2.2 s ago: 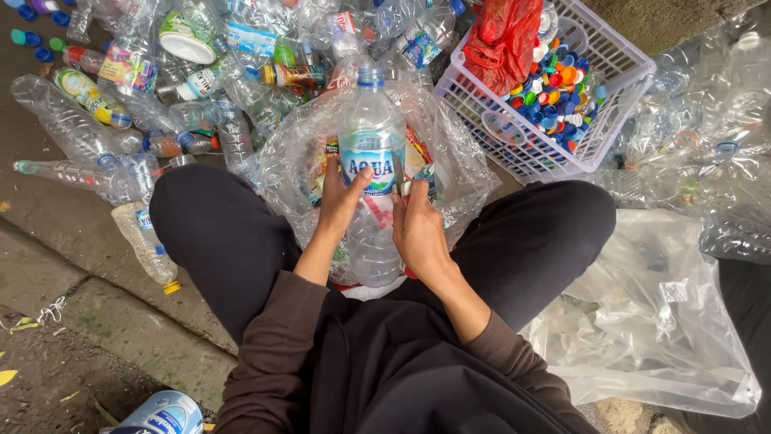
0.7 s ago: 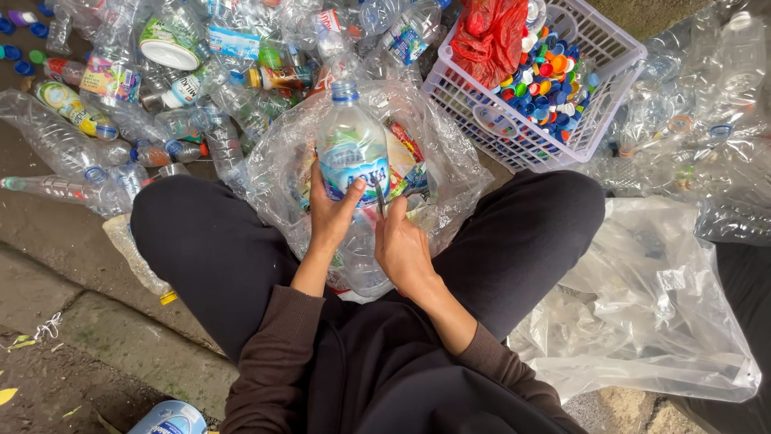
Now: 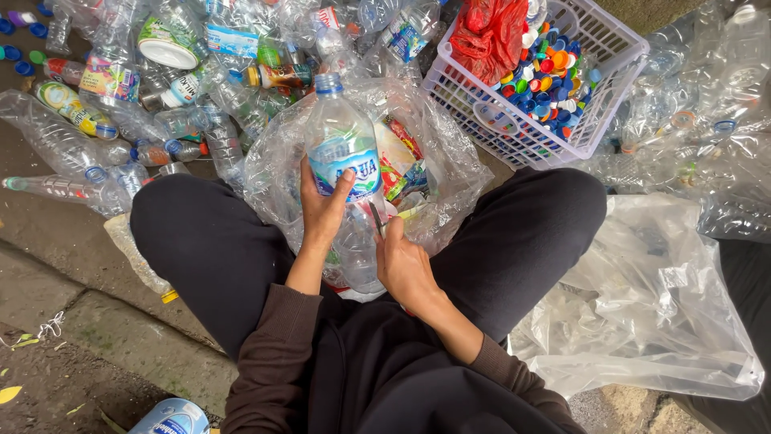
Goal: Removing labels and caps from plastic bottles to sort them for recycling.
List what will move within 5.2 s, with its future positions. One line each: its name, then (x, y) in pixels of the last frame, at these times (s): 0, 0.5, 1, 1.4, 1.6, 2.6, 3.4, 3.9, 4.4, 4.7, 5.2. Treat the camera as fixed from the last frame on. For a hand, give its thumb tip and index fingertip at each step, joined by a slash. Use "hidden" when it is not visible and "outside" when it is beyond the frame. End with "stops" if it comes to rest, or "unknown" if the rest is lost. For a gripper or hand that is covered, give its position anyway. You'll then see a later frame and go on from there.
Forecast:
large clear plastic bottle: (348, 178) (349, 182) (332, 174) (335, 174) (336, 176) (333, 195) (324, 200) (313, 196) (363, 187) (356, 191) (324, 188)
blue Aqua label: (347, 170) (346, 171) (330, 165) (334, 166) (337, 170) (351, 151) (358, 153) (343, 145) (370, 147) (396, 148) (406, 138)
red, white and black utility knife: (378, 223) (398, 199) (374, 220) (375, 223) (379, 244) (418, 230) (410, 223) (419, 219) (404, 218) (394, 214) (407, 180)
left hand: (360, 173)/(328, 145) (355, 175)/(328, 147) (344, 172)/(307, 148) (355, 174)/(304, 147) (363, 176)/(301, 148) (281, 165)/(310, 150) (282, 172)/(310, 152) (272, 173)/(304, 169) (334, 171)/(333, 160) (374, 203)/(343, 166) (322, 183)/(326, 165)
right hand: (377, 242)/(389, 240) (388, 214)/(395, 201) (376, 226)/(372, 181) (374, 222)/(371, 179) (369, 223)/(371, 178) (418, 182)/(419, 153) (415, 175)/(421, 153) (398, 180)/(402, 181) (400, 163)/(401, 181) (393, 169)/(393, 180) (404, 164)/(410, 160)

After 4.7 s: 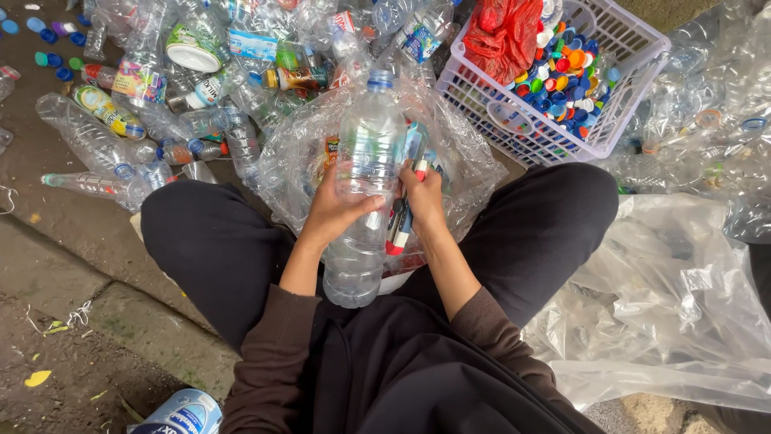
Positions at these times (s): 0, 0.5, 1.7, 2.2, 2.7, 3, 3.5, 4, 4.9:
large clear plastic bottle: (366, 187) (335, 184) (305, 139) (328, 149) (397, 109) (350, 103) (368, 114) (370, 125) (357, 147)
red, white and black utility knife: (405, 211) (418, 177) (447, 236) (406, 206) (440, 200) (423, 210) (431, 213) (431, 209) (434, 198)
left hand: (384, 199)/(354, 163) (333, 178)/(337, 161) (343, 181)/(290, 123) (352, 188)/(310, 148) (393, 224)/(381, 187) (364, 192)/(353, 186) (378, 207)/(359, 163) (376, 204)/(360, 173) (365, 190)/(357, 179)
right hand: (403, 166)/(403, 177) (415, 161)/(421, 157) (432, 249)/(426, 238) (380, 246)/(391, 205) (404, 192)/(417, 190) (391, 220)/(406, 210) (399, 208)/(417, 210) (394, 209)/(415, 213) (396, 210)/(403, 189)

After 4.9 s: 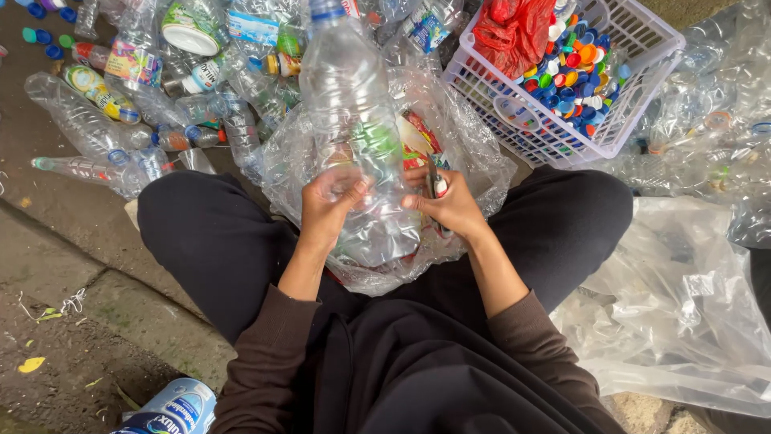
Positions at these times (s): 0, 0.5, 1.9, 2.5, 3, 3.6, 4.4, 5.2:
large clear plastic bottle: (358, 139) (359, 149) (381, 211) (374, 204) (373, 173) (379, 156) (378, 132) (714, 44)
red, white and black utility knife: (436, 193) (421, 192) (423, 150) (404, 136) (424, 150) (431, 151) (429, 162) (658, 152)
left hand: (365, 183)/(357, 172) (370, 188)/(357, 175) (379, 181)/(360, 150) (373, 155)/(352, 141) (365, 154)/(354, 140) (364, 168)/(357, 155) (364, 169)/(359, 165) (269, 134)/(269, 114)
right hand: (397, 204)/(405, 183) (390, 205)/(407, 201) (387, 175)/(398, 158) (380, 156)/(392, 140) (388, 168)/(399, 154) (395, 159)/(405, 157) (393, 173)/(403, 170) (717, 97)/(716, 89)

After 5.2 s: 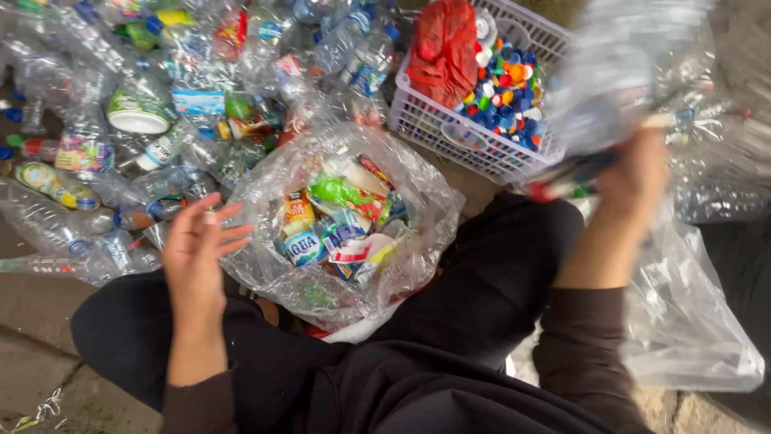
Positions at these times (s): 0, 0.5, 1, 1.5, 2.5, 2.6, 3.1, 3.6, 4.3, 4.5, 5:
large clear plastic bottle: (614, 66) (706, 119) hidden hidden hidden hidden hidden hidden hidden hidden hidden
red, white and black utility knife: (590, 166) (644, 149) (510, 181) (510, 161) (422, 211) (422, 203) (369, 111) (400, 147) (418, 140) (431, 146) (527, 120)
clear bottle with Aqua label: (367, 75) (367, 75) (367, 75) (372, 79) (313, 233) (288, 212) (350, 241) (369, 276) (364, 282) (364, 284) (351, 251)
blue bottle cap: (392, 31) (392, 31) (392, 31) (402, 35) (235, 147) (208, 117) (322, 129) (368, 150) (384, 156) (387, 155) (542, 56)
left hand: (213, 217)/(212, 196) (227, 127)/(225, 120) (353, 108)/(338, 92) (370, 104)/(348, 83) (313, 221)/(289, 217) (309, 211)/(263, 205) (357, 254)/(338, 212) (368, 277)/(361, 240) (360, 281)/(367, 250) (357, 279)/(371, 251) (345, 263)/(348, 225)
right hand: (628, 112)/(625, 105) (685, 134)/(673, 132) (536, 120)/(518, 130) (528, 108)/(511, 115) (387, 189)/(384, 185) (391, 189)/(388, 181) (331, 119)/(364, 132) (358, 147)/(367, 153) (373, 148)/(400, 156) (388, 159)/(402, 157) (544, 76)/(545, 69)

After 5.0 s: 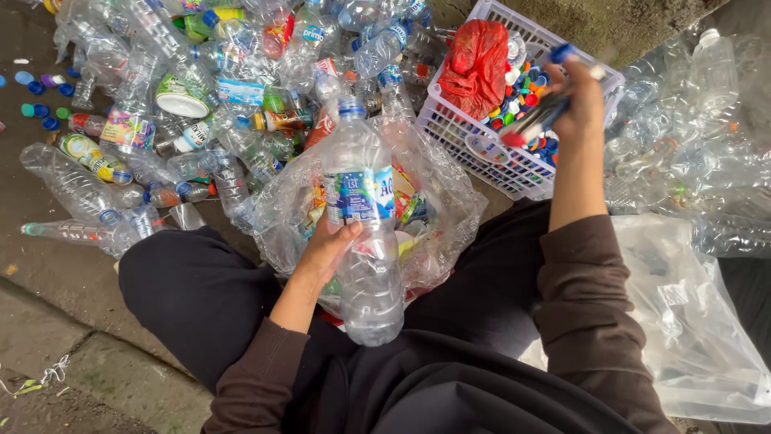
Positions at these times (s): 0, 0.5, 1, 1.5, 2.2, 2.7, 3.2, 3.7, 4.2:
red, white and black utility knife: (542, 115) (499, 141) (390, 200) (392, 213) (383, 201) (381, 231) (383, 203) (391, 231) (385, 228)
clear bottle with Aqua label: (364, 223) (359, 206) (356, 204) (357, 205) (354, 206) (342, 205) stops
left hand: (358, 230)/(363, 199) (345, 185)/(329, 172) (354, 189)/(325, 173) (359, 194)/(340, 176) (367, 200)/(336, 169) (354, 198)/(322, 167) (354, 201)/(327, 169) (357, 203)/(328, 171) (360, 206)/(328, 172)
right hand: (561, 71)/(563, 65) (511, 109)/(508, 106) (386, 209)/(387, 186) (386, 214)/(386, 198) (381, 218)/(389, 211) (382, 249)/(389, 243) (377, 217)/(385, 212) (386, 247)/(395, 244) (382, 244)/(389, 238)

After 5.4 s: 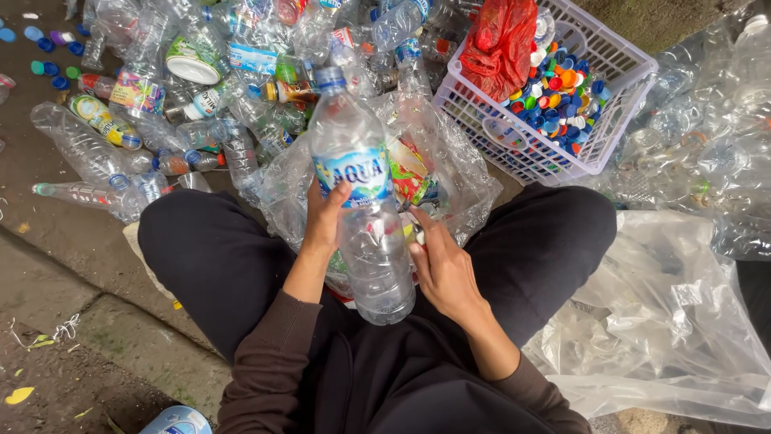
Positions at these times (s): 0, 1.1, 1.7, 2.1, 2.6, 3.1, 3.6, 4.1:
red, white and black utility knife: (418, 231) (406, 192) (403, 230) (427, 241) (420, 242) (406, 199) (398, 231) (404, 235)
left hand: (349, 180)/(343, 158) (375, 195)/(347, 156) (356, 183)/(336, 152) (351, 186)/(346, 160) (347, 185)/(345, 163) (364, 191)/(347, 157) (350, 187)/(334, 156) (346, 186)/(336, 161)
right hand: (413, 245)/(409, 209) (406, 201)/(405, 199) (403, 241)/(411, 230) (395, 238)/(413, 218) (399, 246)/(408, 202) (406, 209)/(404, 207) (400, 239)/(403, 242) (404, 244)/(407, 236)

